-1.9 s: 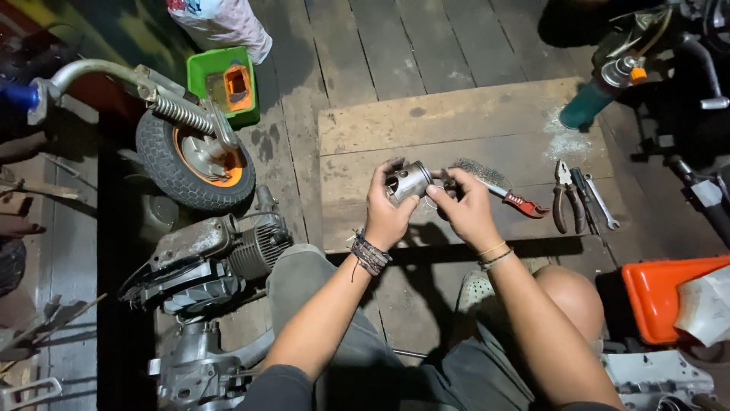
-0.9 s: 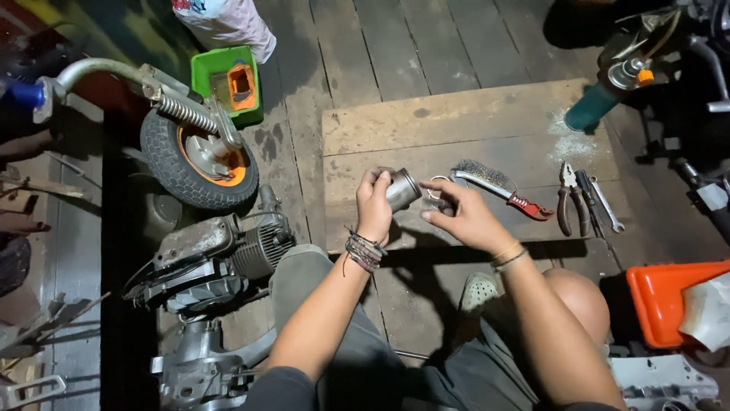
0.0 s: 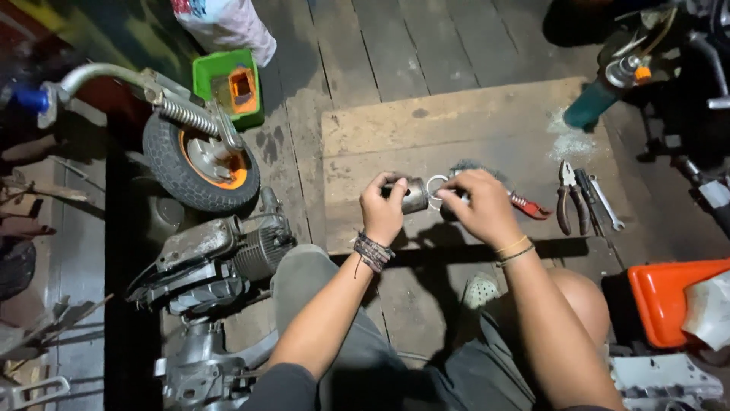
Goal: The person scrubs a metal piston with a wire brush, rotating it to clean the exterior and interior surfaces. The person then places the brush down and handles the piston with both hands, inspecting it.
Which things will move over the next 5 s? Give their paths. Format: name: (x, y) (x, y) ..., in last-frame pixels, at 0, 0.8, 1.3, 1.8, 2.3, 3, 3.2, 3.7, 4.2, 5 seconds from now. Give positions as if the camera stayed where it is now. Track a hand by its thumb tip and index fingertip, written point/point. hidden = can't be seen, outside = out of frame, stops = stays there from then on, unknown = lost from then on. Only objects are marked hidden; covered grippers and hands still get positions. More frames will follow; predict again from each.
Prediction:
small dark abrasive scrubbing piece: (452, 192) (470, 176) (466, 177) (432, 194) (454, 182) (456, 170) (459, 166) (425, 190) (454, 173) (444, 185)
left hand: (402, 180)/(404, 180) (393, 178)/(396, 182) (387, 176)/(393, 180) (391, 173)/(397, 179) (397, 174)/(399, 180) (391, 166)/(397, 174) (390, 169)/(395, 174) (393, 169)/(399, 178) (383, 171)/(397, 182) (400, 174)/(402, 176)
right hand: (439, 194)/(444, 190) (458, 173)/(467, 171) (451, 175)/(462, 172) (424, 192)/(432, 188) (438, 181)/(447, 176) (452, 174)/(461, 164) (456, 168)/(461, 165) (433, 190)/(434, 185) (444, 174)/(450, 171) (439, 183)/(443, 181)

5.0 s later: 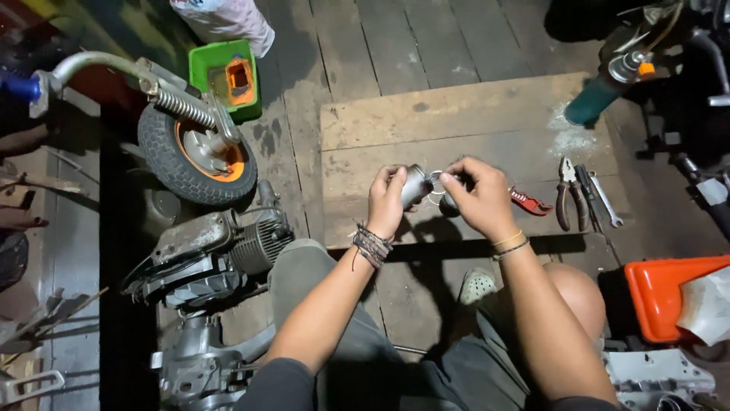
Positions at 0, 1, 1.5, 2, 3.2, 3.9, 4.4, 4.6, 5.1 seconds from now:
small dark abrasive scrubbing piece: (447, 179) (451, 186) (470, 171) (449, 187) (464, 169) (451, 187) (459, 176) (455, 182) (454, 181)
left hand: (402, 168)/(404, 170) (405, 178)/(407, 174) (409, 177)/(409, 172) (403, 175)/(403, 173) (400, 174)/(401, 171) (398, 174)/(401, 171) (386, 175)/(390, 174) stops
right hand: (442, 177)/(446, 175) (444, 184)/(444, 182) (461, 171)/(464, 169) (439, 190)/(447, 184) (466, 167)/(467, 165) (440, 188)/(442, 182) (449, 178)/(454, 174) stops

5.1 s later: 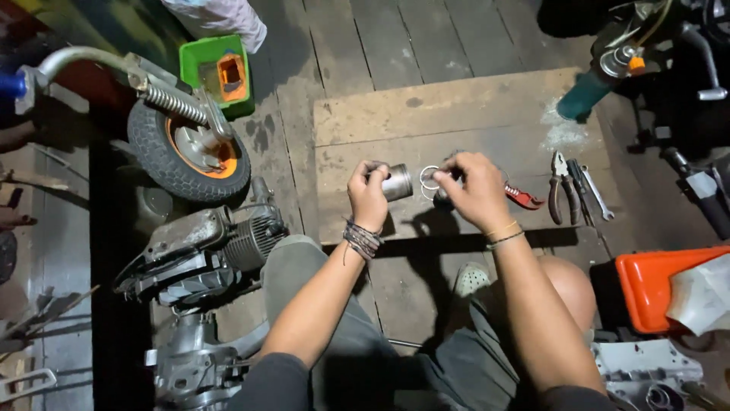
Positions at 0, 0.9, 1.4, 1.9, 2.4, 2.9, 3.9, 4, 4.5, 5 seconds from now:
right hand: (436, 174)/(442, 171) (431, 179)/(434, 174) (442, 165)/(447, 162) (431, 174)/(432, 171) (444, 167)/(448, 164) (431, 177)/(434, 172) (424, 183)/(427, 177) (442, 167)/(449, 163) (426, 180)/(431, 174) (426, 181)/(431, 174)

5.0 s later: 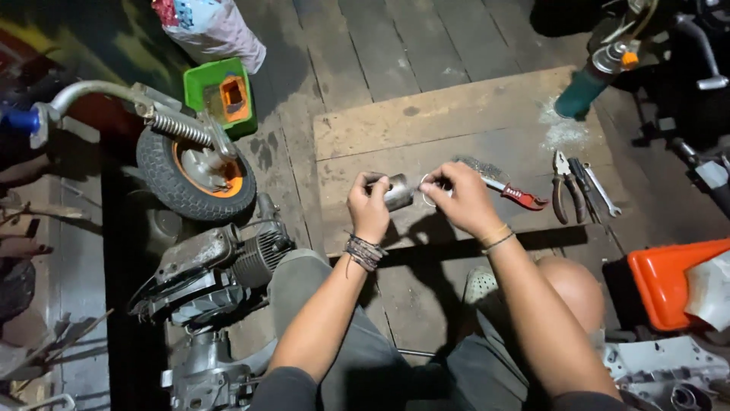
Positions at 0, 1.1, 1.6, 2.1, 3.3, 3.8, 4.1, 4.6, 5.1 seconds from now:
small dark abrasive scrubbing piece: (432, 185) (436, 179) (441, 178) (437, 186) (446, 173) (430, 187) (432, 180) (432, 187) (447, 177)
right hand: (424, 189)/(428, 182) (426, 182)/(433, 177) (430, 181)/(436, 176) (424, 188)/(429, 182) (440, 175)/(446, 170) (420, 189)/(426, 184) (424, 182)/(428, 177) (423, 189)/(427, 182) (439, 182)/(445, 175)

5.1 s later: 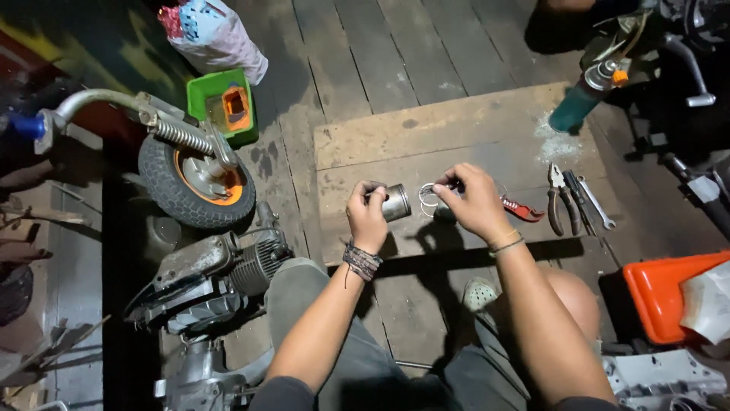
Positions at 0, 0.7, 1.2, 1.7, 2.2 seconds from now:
small dark abrasive scrubbing piece: (444, 186) (441, 183) (439, 183) (429, 197) (441, 183)
right hand: (436, 190)/(442, 183) (433, 189)/(439, 181) (434, 183)/(436, 177) (421, 202)/(424, 191) (434, 186)/(440, 178)

